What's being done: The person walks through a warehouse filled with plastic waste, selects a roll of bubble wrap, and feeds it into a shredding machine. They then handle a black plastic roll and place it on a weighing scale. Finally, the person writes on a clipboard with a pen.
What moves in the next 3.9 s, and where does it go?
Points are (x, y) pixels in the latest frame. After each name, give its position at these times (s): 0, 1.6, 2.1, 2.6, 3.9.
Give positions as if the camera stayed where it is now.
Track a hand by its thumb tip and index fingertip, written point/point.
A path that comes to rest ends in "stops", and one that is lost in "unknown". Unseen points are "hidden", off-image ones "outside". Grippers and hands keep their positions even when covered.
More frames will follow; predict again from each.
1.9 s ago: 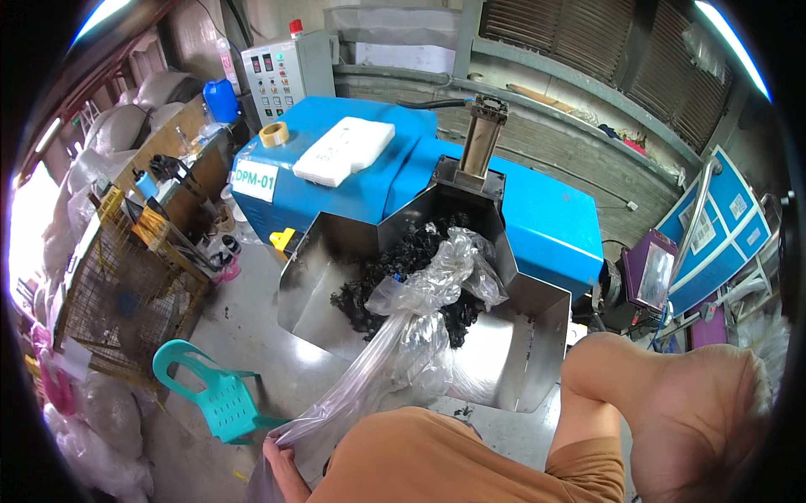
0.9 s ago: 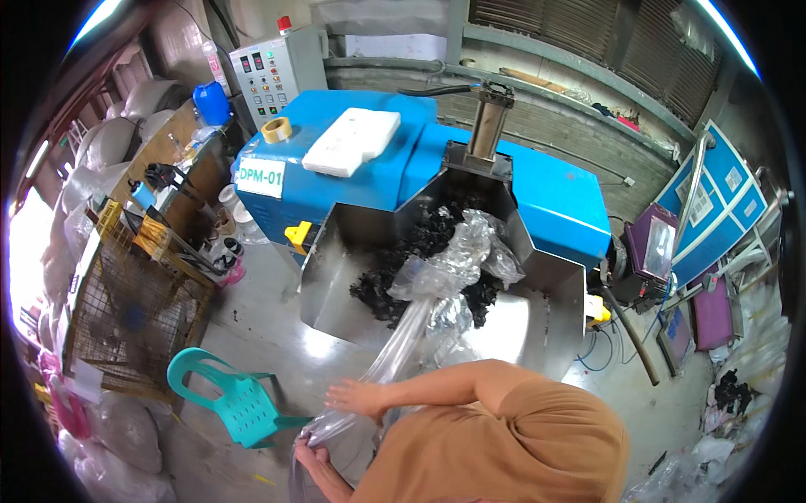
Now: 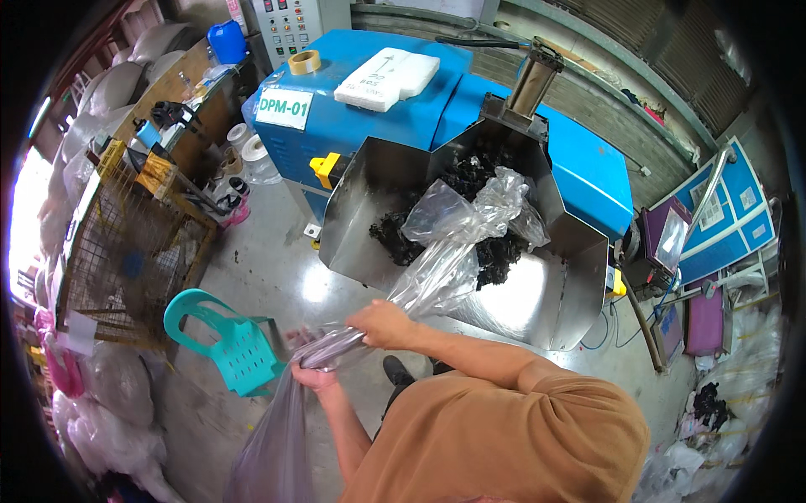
long clear plastic film: (422, 287) hidden hidden (677, 270) (540, 320)
white foam block: (387, 78) (387, 78) (387, 78) (387, 78) (500, 181)
pile of black plastic scraps: (453, 220) (453, 220) (453, 220) (453, 220) (472, 224)

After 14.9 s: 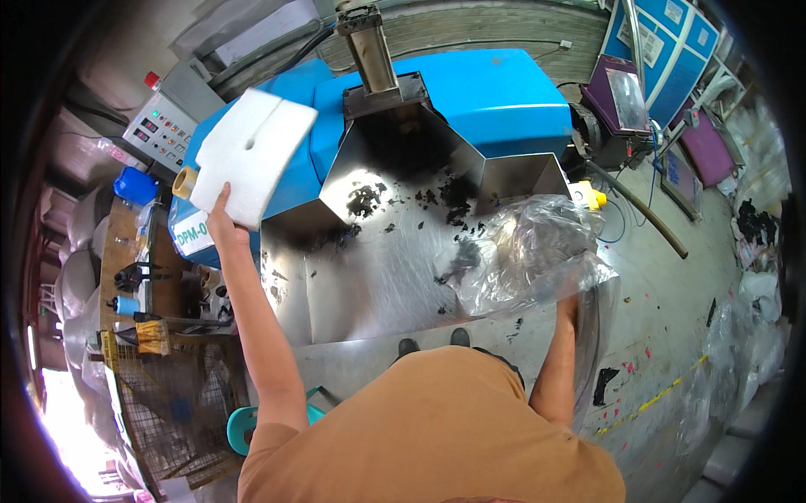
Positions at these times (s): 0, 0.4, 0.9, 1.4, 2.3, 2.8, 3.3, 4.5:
long clear plastic film: (535, 258) (523, 268) (476, 267) (505, 309) (496, 326) (465, 308) (399, 215) (412, 215)
left hand: (229, 183)/(224, 181) (217, 173)/(231, 171) (436, 337)/(454, 258) (495, 319)/(511, 283) (505, 221)/(516, 225) (468, 315)/(474, 317) (422, 267)/(432, 267) (410, 223)/(412, 228)
right hand: (563, 278)/(571, 268) (529, 300)/(540, 285) (465, 323)/(476, 303) (469, 424)/(485, 384) (520, 424)/(526, 384) (468, 305)/(468, 294) (414, 197)/(414, 199) (280, 173)/(267, 140)

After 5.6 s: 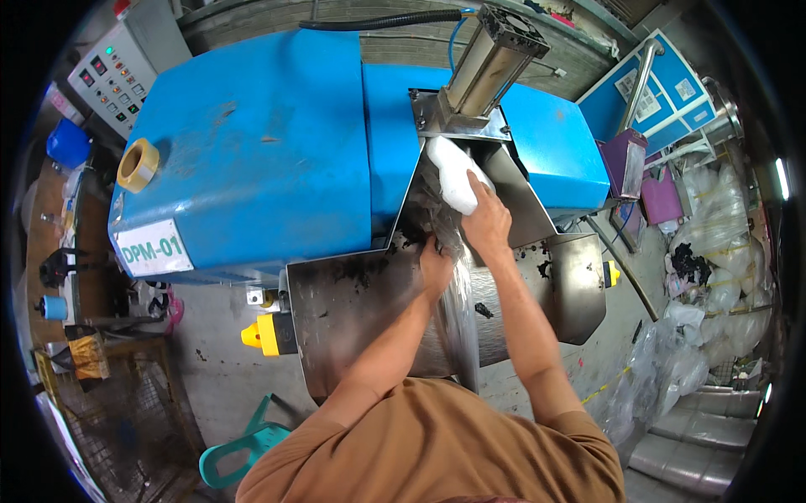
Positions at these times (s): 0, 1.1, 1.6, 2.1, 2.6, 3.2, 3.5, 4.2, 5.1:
long clear plastic film: (453, 277) (459, 318) (464, 322) (464, 318) (463, 313) (424, 275) (465, 259) (453, 274) (453, 279)
white foam block: (457, 174) (450, 214) (441, 206) (433, 194) (433, 193) (459, 270) (426, 205) (566, 323) (449, 187)
left hand: (451, 242)/(438, 234) (454, 237)/(442, 224) (447, 239)/(431, 222) (458, 272)/(437, 243) (471, 342)/(462, 331) (471, 330)/(468, 332) (468, 335)/(465, 333) (465, 329)/(462, 321) (462, 329)/(453, 336)
right hand: (471, 209)/(468, 173) (464, 246)/(452, 218) (450, 236)/(440, 215) (439, 235)/(428, 219) (442, 234)/(430, 213) (468, 306)/(472, 288) (430, 254)/(438, 222) (563, 369)/(575, 349) (468, 218)/(458, 198)

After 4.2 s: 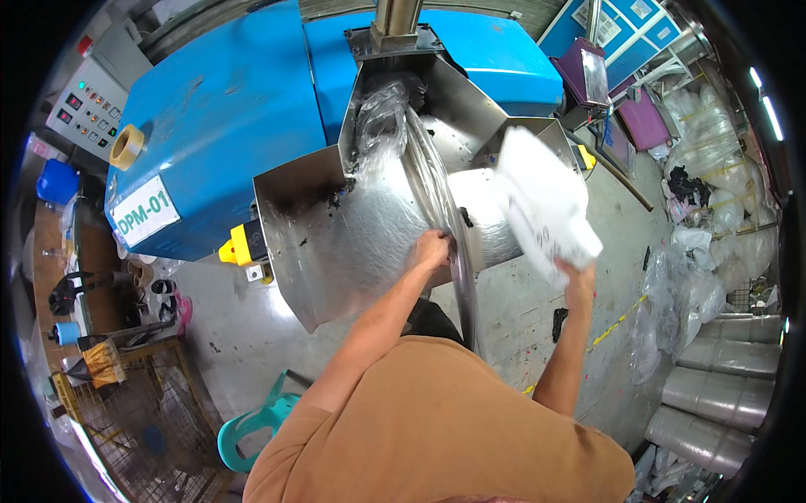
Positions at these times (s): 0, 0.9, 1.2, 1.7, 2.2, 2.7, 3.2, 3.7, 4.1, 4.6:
long clear plastic film: (428, 189) (430, 196) (434, 196) (434, 191) (428, 176) (405, 179) (434, 198) (437, 187) (435, 190) (439, 222)
white foam block: (547, 205) (399, 99) (391, 88) (393, 98) (457, 110) (418, 106) (397, 79) (396, 80) (447, 132) (417, 151)
left hand: (450, 241)/(448, 237) (448, 243)/(441, 254) (452, 234)/(448, 246) (456, 238)/(453, 251) (452, 232)/(450, 240) (455, 234)/(455, 240) (452, 233)/(451, 235) (455, 237)/(451, 240) (454, 232)/(450, 234) (434, 240)/(447, 235)
right hand: (558, 260)/(567, 239) (424, 123)/(411, 107) (417, 109)/(403, 94) (405, 128)/(391, 119) (466, 157)/(474, 138) (414, 130)/(425, 125) (381, 102)/(392, 101) (384, 95)/(393, 93) (469, 159)/(481, 145) (439, 139)/(449, 139)

